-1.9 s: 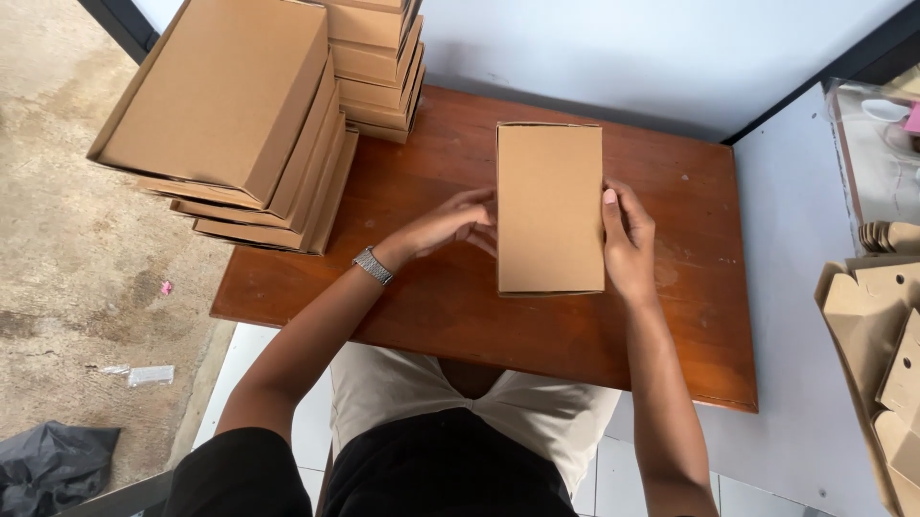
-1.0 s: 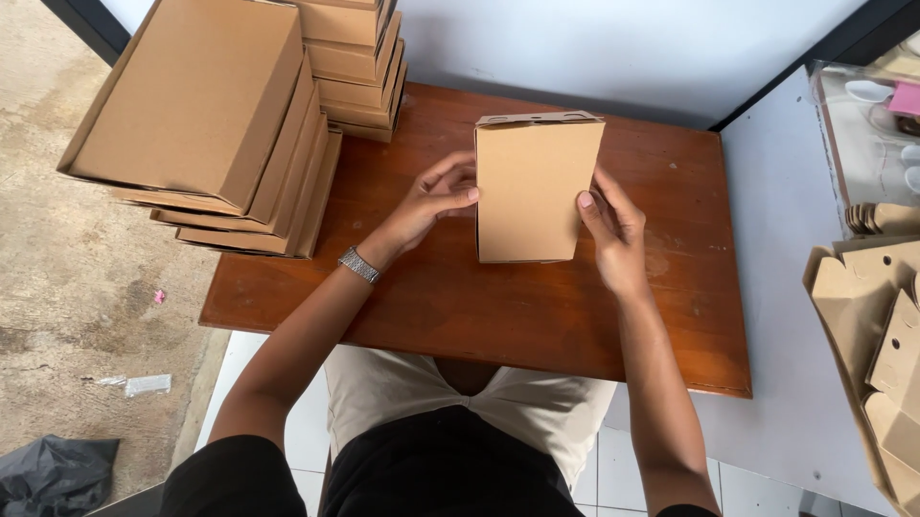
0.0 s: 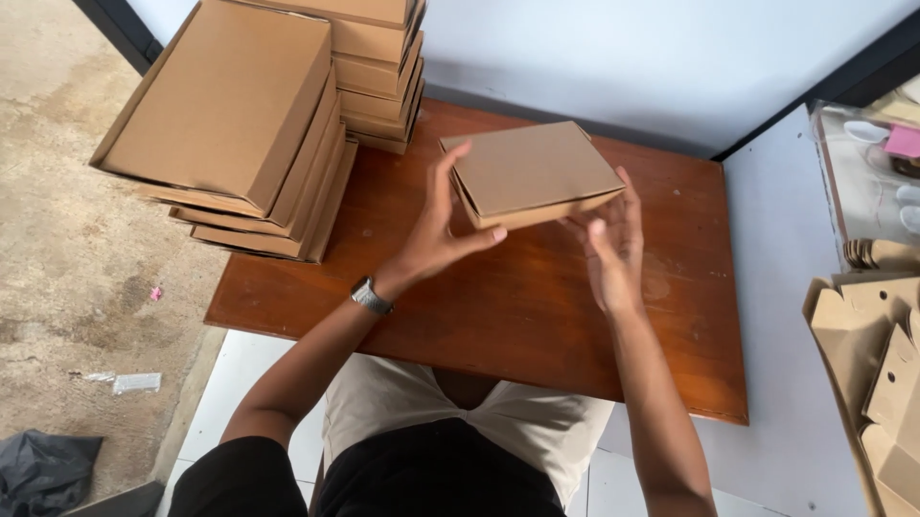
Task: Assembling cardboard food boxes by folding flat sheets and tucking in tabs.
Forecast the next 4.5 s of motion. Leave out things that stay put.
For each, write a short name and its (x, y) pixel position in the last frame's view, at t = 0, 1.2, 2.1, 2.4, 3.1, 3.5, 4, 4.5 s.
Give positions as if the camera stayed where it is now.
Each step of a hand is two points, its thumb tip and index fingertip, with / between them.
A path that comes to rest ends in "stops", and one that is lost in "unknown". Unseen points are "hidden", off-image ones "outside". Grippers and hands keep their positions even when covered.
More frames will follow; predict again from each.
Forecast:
folded brown cardboard food box: (532, 174) (208, 61) (213, 64) (216, 62) (214, 63) (204, 59) (208, 58) (222, 67)
left hand: (504, 240)/(466, 143) (241, 166)/(31, 104) (258, 168)/(49, 121) (269, 166)/(58, 117) (263, 178)/(29, 124) (250, 167)/(59, 126) (245, 170)/(60, 125) (261, 294)/(212, 274)
right hand: (596, 221)/(622, 168) (627, 202)/(597, 196) (624, 201)/(595, 197) (621, 201)/(594, 198) (619, 201)/(594, 197) (618, 200)/(593, 196) (617, 201)/(592, 197) (611, 202)/(588, 200)

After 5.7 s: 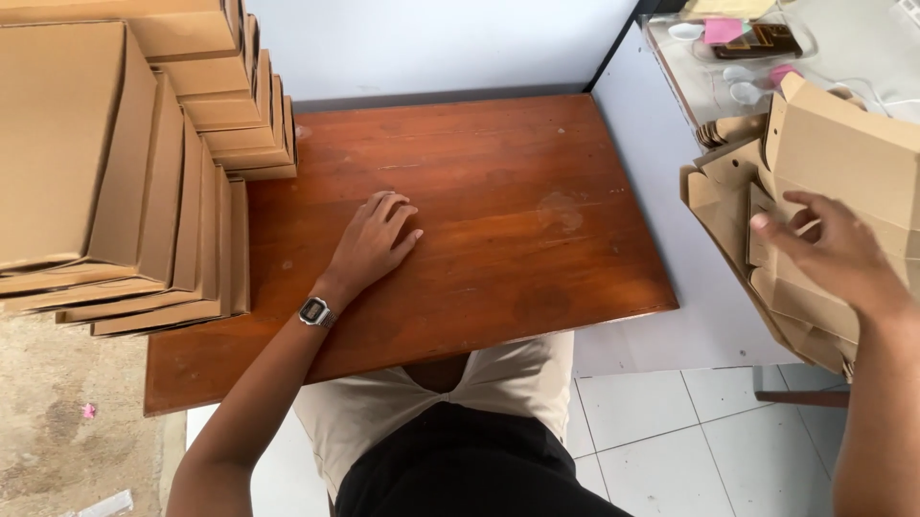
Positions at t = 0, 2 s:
right hand: (758, 218)/(782, 201) (831, 226)/(825, 234)

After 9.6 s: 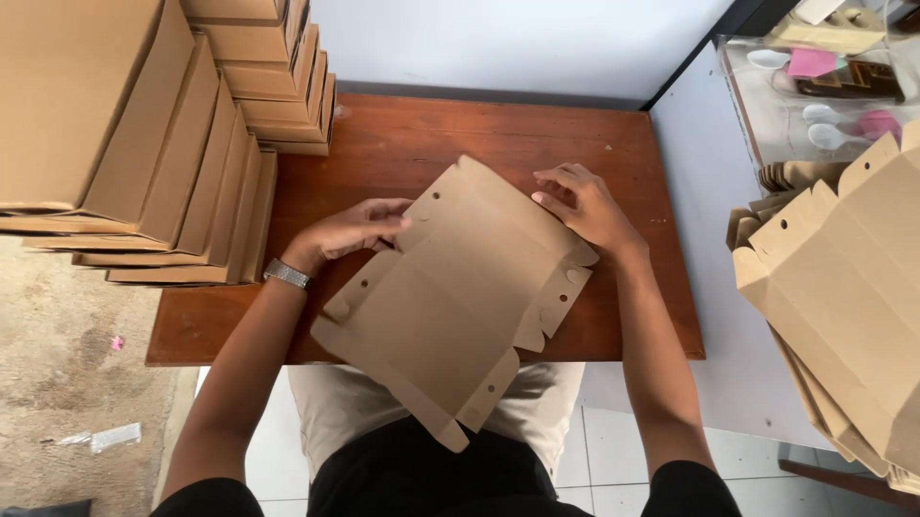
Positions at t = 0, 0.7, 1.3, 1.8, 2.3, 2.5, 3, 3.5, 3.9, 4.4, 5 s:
flat die-cut cardboard box sheet: (457, 299) (468, 283) (483, 239) (489, 222) (504, 263) (501, 265) (511, 265) (513, 253) (520, 273) (521, 278) (499, 239)
left hand: (411, 218)/(426, 202) (403, 191)/(395, 177) (399, 145)/(446, 100) (458, 116)/(441, 126) (473, 177)/(485, 183) (470, 182)/(485, 188) (481, 183)/(493, 184) (484, 178)/(497, 180) (483, 178)/(489, 175) (491, 185)/(466, 185) (449, 128)/(462, 99)
right hand: (539, 198)/(534, 177) (529, 192)/(554, 142) (530, 102)/(533, 91) (480, 99)/(486, 93) (509, 165)/(510, 160) (510, 178)/(510, 170) (516, 178)/(521, 175) (517, 164)/(527, 170) (523, 157)/(522, 141) (508, 157)/(509, 149) (552, 136)/(562, 130)

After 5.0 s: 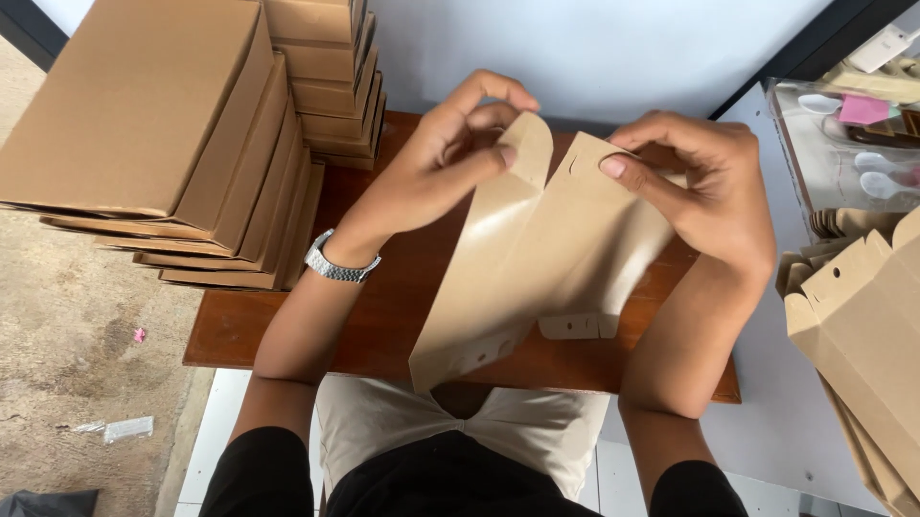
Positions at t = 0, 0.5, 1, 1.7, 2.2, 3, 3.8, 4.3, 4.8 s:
flat die-cut cardboard box sheet: (546, 256) (556, 289) (567, 287) (548, 299) (538, 289) (510, 322) (504, 323) (500, 334) (505, 338)
left hand: (511, 147)/(527, 121) (532, 240)/(487, 230) (511, 242)/(545, 228) (493, 239)/(463, 235) (472, 195)/(472, 192) (477, 214)/(485, 215) (489, 229)/(507, 220) (500, 250)/(508, 246) (500, 250)/(508, 244)
right hand: (604, 160)/(615, 155) (559, 224)/(548, 210) (559, 223)/(552, 226) (574, 240)/(582, 244) (547, 200)/(547, 211) (528, 227)/(531, 237) (545, 251)/(536, 241) (523, 253)/(517, 252) (516, 250)/(519, 252)

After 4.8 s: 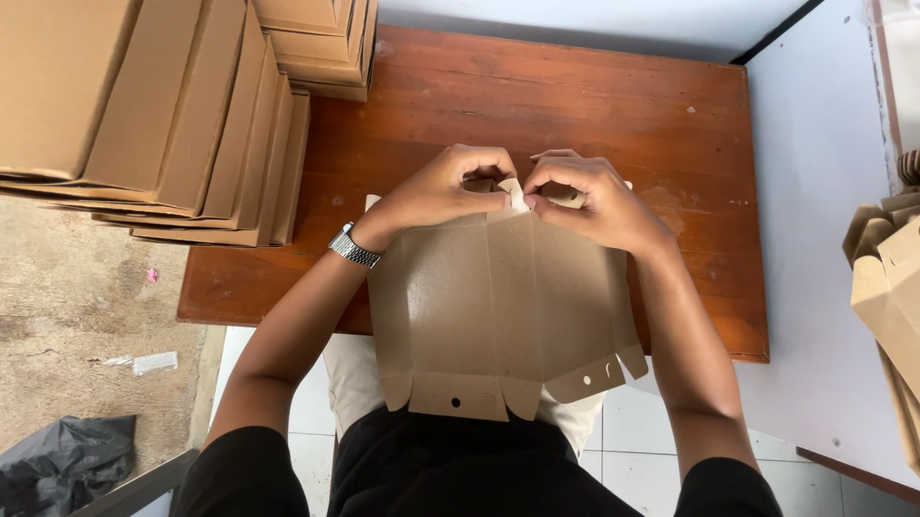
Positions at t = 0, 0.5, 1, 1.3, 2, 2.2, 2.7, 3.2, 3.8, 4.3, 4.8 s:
flat die-cut cardboard box sheet: (512, 303) (515, 296) (492, 294) (487, 295) (478, 301) (478, 300) (480, 312) (480, 310) (521, 225) (517, 262) (510, 292)
left hand: (509, 203)/(519, 196) (507, 188)/(511, 181) (517, 195)/(529, 174) (502, 179)/(521, 165) (514, 171)/(518, 179) (512, 169)/(526, 161) (535, 177)/(533, 165) (536, 170)/(531, 163) (421, 78)/(406, 89) (523, 117)/(545, 106) (554, 127)/(557, 131)
right hand: (528, 202)/(531, 205) (534, 188)/(532, 180) (553, 176)/(546, 161) (576, 160)/(571, 153) (556, 157)/(559, 165) (559, 148)/(562, 161) (540, 156)/(547, 174) (542, 153)/(549, 169) (633, 135)/(610, 92) (590, 125)/(600, 120) (572, 146)/(574, 140)

